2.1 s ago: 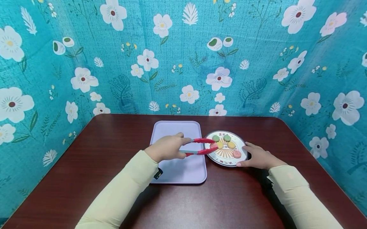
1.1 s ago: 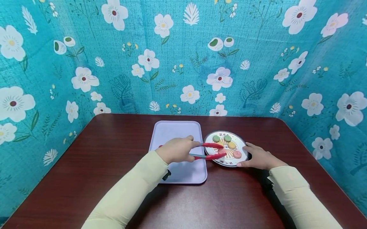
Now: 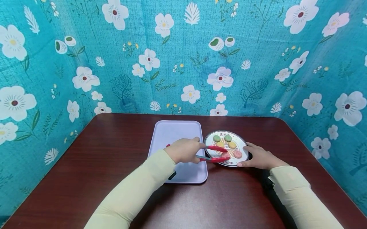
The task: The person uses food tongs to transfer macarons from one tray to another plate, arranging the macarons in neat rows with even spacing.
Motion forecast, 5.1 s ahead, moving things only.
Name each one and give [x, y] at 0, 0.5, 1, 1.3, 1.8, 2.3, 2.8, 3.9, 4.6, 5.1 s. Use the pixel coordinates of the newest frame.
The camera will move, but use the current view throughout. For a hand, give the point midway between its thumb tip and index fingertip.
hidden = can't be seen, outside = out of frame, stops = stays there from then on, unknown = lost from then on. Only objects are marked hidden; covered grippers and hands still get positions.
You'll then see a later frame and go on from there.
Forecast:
red-tipped metal tongs: [205, 153] [206, 153] [207, 153] [207, 153] [207, 153] [206, 152] [203, 150] [188, 143] [176, 141] [167, 140]
left hand: [206, 156] [207, 156] [208, 157] [208, 157] [207, 157] [207, 155] [204, 153] [188, 147] [176, 146] [166, 144]

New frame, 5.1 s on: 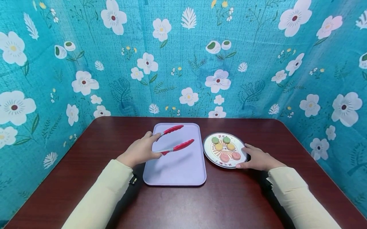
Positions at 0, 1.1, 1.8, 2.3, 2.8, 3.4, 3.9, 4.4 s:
red-tipped metal tongs: [165, 142] [143, 141] [134, 141] [129, 141] [125, 140] [121, 140] [118, 141] [117, 141]
left hand: [164, 146] [140, 144] [132, 145] [128, 145] [123, 145] [120, 145] [118, 147] [117, 149]

